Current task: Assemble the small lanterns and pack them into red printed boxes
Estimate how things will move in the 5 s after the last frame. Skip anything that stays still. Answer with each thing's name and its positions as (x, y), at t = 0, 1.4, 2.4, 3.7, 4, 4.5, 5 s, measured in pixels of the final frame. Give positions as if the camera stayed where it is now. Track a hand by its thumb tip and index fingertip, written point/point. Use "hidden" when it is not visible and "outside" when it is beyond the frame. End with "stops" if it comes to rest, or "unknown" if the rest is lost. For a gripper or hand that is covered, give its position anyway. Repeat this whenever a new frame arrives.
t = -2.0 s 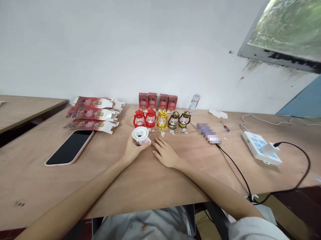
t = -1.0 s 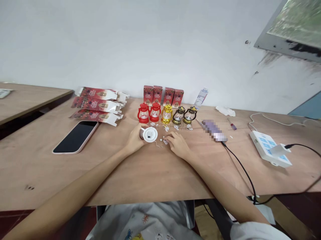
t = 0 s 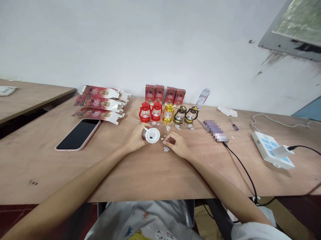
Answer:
white mini lantern: (152, 135) (152, 144) (156, 140) (155, 142) (156, 143) (154, 138) (154, 139)
left hand: (153, 140)/(152, 129) (152, 147)/(155, 137) (156, 144)/(161, 131) (158, 144)/(159, 132) (159, 145)/(160, 133) (157, 142)/(157, 130) (157, 142)/(158, 130)
right hand: (164, 142)/(165, 143) (155, 151)/(153, 146) (156, 150)/(160, 137) (162, 142)/(159, 141) (161, 142)/(161, 141) (168, 138)/(167, 134) (168, 136)/(164, 135)

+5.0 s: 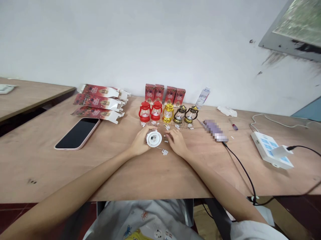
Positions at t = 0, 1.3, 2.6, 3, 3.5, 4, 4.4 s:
silver button battery: (165, 136) (167, 136) (164, 139) (159, 140) hidden hidden hidden
left hand: (156, 142)/(157, 130) (157, 139)/(155, 128) (155, 143)/(158, 132) (155, 143)/(159, 133) (153, 145)/(159, 137) (153, 145)/(158, 137) (150, 138)/(152, 129)
right hand: (167, 135)/(164, 134) (168, 136)/(166, 137) (166, 142)/(163, 140) (163, 144)/(158, 144) (158, 142)/(159, 138) (158, 144)/(158, 137) (161, 153)/(162, 145)

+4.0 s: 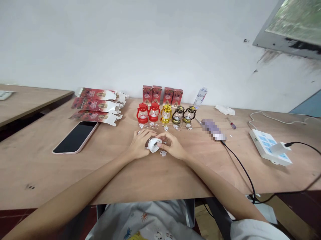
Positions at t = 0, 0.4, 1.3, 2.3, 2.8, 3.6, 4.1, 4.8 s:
white mini lantern: (153, 145) (149, 136) (153, 141) (155, 143) stops
white battery cover: (163, 153) (163, 156) (156, 149) (156, 147) (156, 145) (157, 146) (156, 145) hidden
left hand: (152, 146)/(156, 138) (149, 139)/(150, 130) (152, 143)/(155, 133) (156, 145)/(158, 136) (158, 146)/(159, 136) (158, 147)/(159, 137) (158, 145)/(159, 136) (155, 145)/(159, 136)
right hand: (157, 145)/(156, 138) (160, 154)/(161, 146) (157, 149)/(161, 148) (159, 148)/(157, 148) (159, 150)/(158, 152) (157, 151)/(157, 154) (159, 149)/(154, 149) (162, 140)/(162, 136)

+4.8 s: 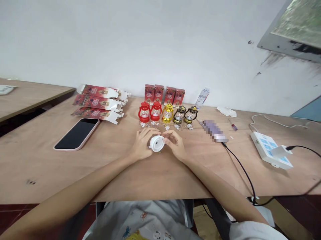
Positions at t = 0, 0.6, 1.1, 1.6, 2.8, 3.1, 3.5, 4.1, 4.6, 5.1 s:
white mini lantern: (156, 143) (152, 137) (153, 139) (154, 140) stops
small white plastic tab: hidden (165, 143) (163, 138) (155, 140) (157, 141) (158, 142) (158, 141) (158, 143) (159, 143) (160, 141)
left hand: (156, 144)/(160, 135) (152, 139)/(155, 130) (153, 140)/(156, 131) (152, 142)/(157, 133) (152, 142)/(156, 133) (152, 142)/(157, 133) (150, 142)/(157, 133) (153, 142)/(157, 133) (150, 142)/(156, 133) (150, 142)/(157, 133)
right hand: (163, 140)/(163, 136) (165, 144)/(166, 144) (166, 139)/(165, 140) (161, 145)/(154, 143) (160, 142)/(158, 144) (158, 142)/(160, 145) (158, 141)/(160, 143) (158, 145)/(158, 147) (157, 144)/(159, 147) (159, 142)/(162, 141)

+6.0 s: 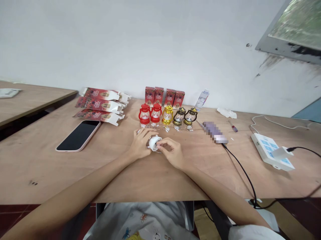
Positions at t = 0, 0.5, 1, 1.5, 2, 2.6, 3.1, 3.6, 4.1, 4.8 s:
right hand: (157, 146)/(156, 146) (160, 144)/(159, 145) (159, 145)/(158, 142) (161, 144)/(157, 145) (162, 146)/(159, 147) (163, 146)/(159, 147) stops

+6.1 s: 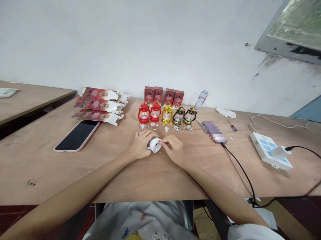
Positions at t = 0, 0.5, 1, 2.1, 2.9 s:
white mini lantern: (154, 145) (154, 144) (151, 137) (154, 142) (155, 146)
small white plastic tab: (160, 141) (164, 152) (163, 151) (158, 143) hidden
left hand: (150, 147)/(158, 139) (150, 146)/(157, 138) (152, 139)/(154, 131) (153, 143)/(157, 135) (154, 146)/(160, 139)
right hand: (161, 142)/(160, 145) (160, 143)/(158, 143) (163, 153)/(163, 152) (161, 145)/(157, 146) (161, 146)/(163, 145)

